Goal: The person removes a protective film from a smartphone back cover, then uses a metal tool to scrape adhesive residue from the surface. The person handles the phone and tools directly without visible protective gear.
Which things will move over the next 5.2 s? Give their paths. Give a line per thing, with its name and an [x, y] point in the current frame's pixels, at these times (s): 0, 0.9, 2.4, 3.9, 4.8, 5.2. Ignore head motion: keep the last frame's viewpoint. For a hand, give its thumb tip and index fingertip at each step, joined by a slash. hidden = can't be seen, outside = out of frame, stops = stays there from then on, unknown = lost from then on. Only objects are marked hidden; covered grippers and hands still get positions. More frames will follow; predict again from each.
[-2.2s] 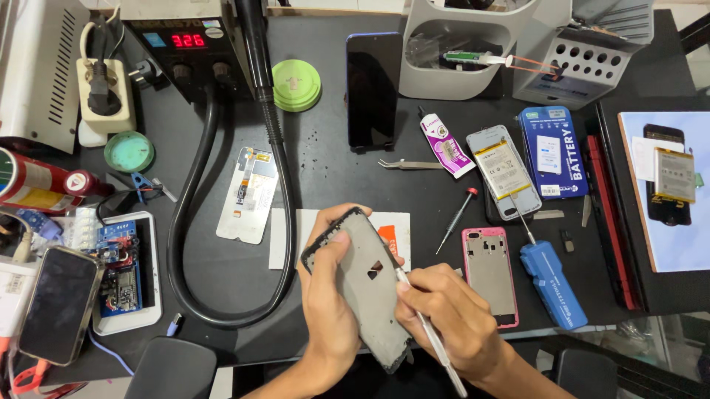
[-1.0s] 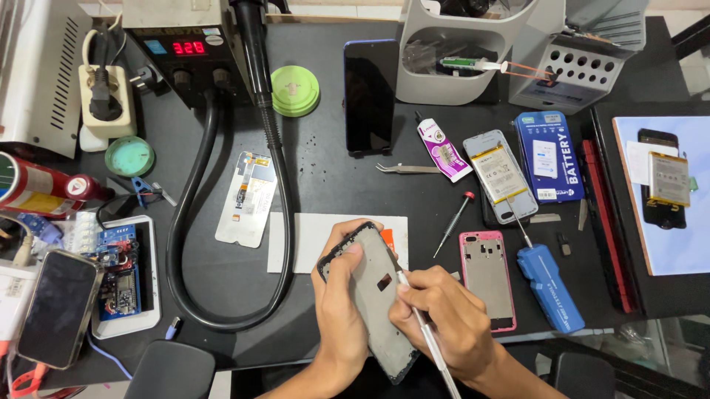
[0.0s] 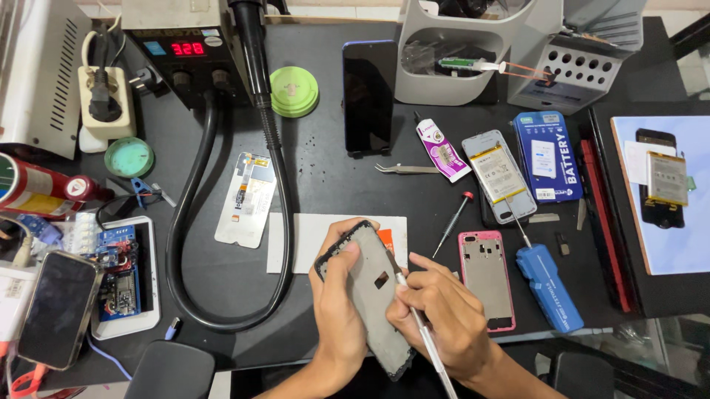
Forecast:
gray phone frame with black edges: [372, 298] [378, 301] [372, 272] [367, 269] [377, 279] [386, 308]
slim silver craft knife: [422, 327] [424, 315] hidden [420, 226] stops
left hand: [351, 248]/[375, 237] [359, 247]/[384, 239] [345, 209]/[382, 216] [340, 211]/[369, 224] [370, 205]/[424, 238] [383, 213]/[454, 264]
right hand: [392, 289]/[403, 288] [399, 282]/[405, 273] [387, 224]/[392, 229] [380, 236]/[383, 234] [538, 274]/[574, 245] [529, 277]/[557, 254]

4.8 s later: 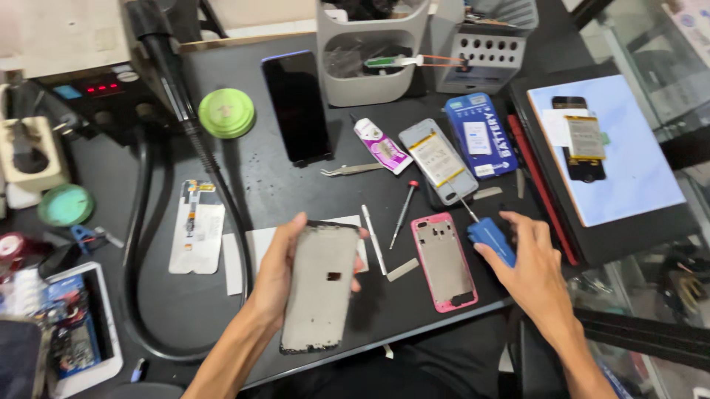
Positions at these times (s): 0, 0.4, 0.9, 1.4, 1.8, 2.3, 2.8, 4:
gray phone frame with black edges: [321, 286] [325, 314] [321, 306] [311, 288] [277, 249] [163, 235] [242, 256] [239, 265]
blue electric glue remover tool: [494, 246] [488, 248] [480, 243] [399, 238] [377, 251] [405, 268] [390, 278] [398, 276]
left hand: [299, 216]/[362, 237] [305, 222]/[384, 256] [303, 221]/[375, 250] [296, 231]/[333, 232] [320, 257]/[302, 200] [214, 225]/[193, 176] [283, 250]/[272, 210] [280, 253]/[266, 217]
right hand: [480, 247]/[505, 213] [473, 252]/[495, 224] [489, 225]/[459, 210] [377, 241]/[374, 210] [359, 243]/[362, 217] [412, 245]/[386, 234] [384, 297]/[380, 252] [394, 292]/[391, 250]

